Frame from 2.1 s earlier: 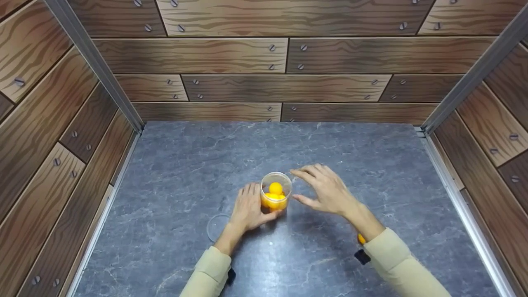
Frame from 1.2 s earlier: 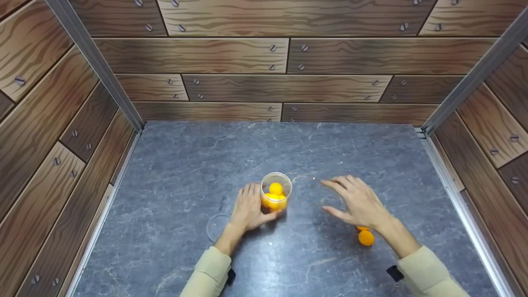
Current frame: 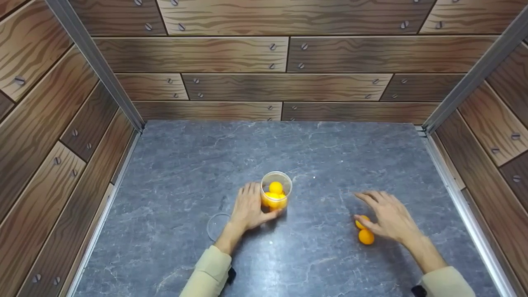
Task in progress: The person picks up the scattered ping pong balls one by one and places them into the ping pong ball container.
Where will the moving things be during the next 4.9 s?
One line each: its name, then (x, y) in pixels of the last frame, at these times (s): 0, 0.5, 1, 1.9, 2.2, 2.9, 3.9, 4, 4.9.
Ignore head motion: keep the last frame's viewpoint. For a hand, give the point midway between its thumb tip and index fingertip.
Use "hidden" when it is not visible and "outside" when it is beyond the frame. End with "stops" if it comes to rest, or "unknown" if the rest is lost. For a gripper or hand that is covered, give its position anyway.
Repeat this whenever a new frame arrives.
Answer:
orange ping pong ball: (362, 222) (362, 222) (362, 222) (360, 221) (359, 220) (349, 214) (324, 197) (322, 195) (302, 183)
right hand: (359, 207) (364, 213) (364, 218) (362, 220) (360, 220) (351, 215) (328, 201) (326, 200) (308, 187)

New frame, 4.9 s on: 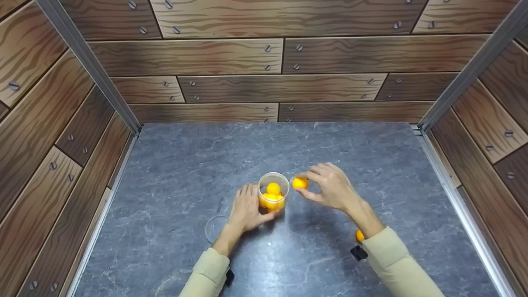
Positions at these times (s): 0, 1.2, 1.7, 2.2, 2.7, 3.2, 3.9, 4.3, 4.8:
orange ping pong ball: (299, 183) (273, 185) (271, 186) (266, 186) stops
right hand: (305, 187) (279, 188) (276, 189) (275, 189) (280, 189) (286, 191) (309, 198) (323, 202) (340, 206)

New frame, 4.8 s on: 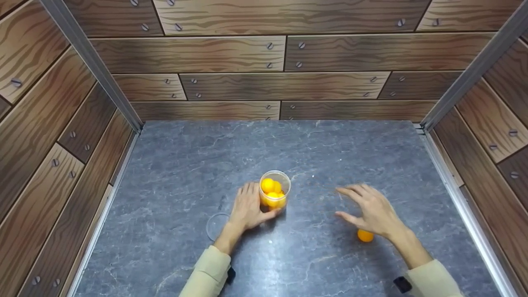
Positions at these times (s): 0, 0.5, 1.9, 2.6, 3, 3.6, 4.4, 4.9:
orange ping pong ball: (365, 235) (365, 235) (365, 235) (366, 233) (365, 233) (360, 231) (347, 223) (336, 214)
right hand: (342, 204) (355, 206) (366, 228) (364, 233) (363, 234) (359, 232) (346, 226) (336, 218)

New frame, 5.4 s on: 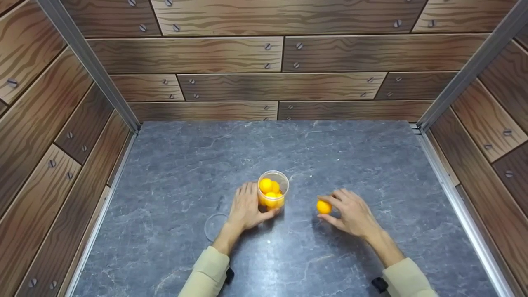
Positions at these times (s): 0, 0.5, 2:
orange ping pong ball: (324, 206) (313, 196) (284, 181)
right hand: (325, 210) (313, 200) (286, 186)

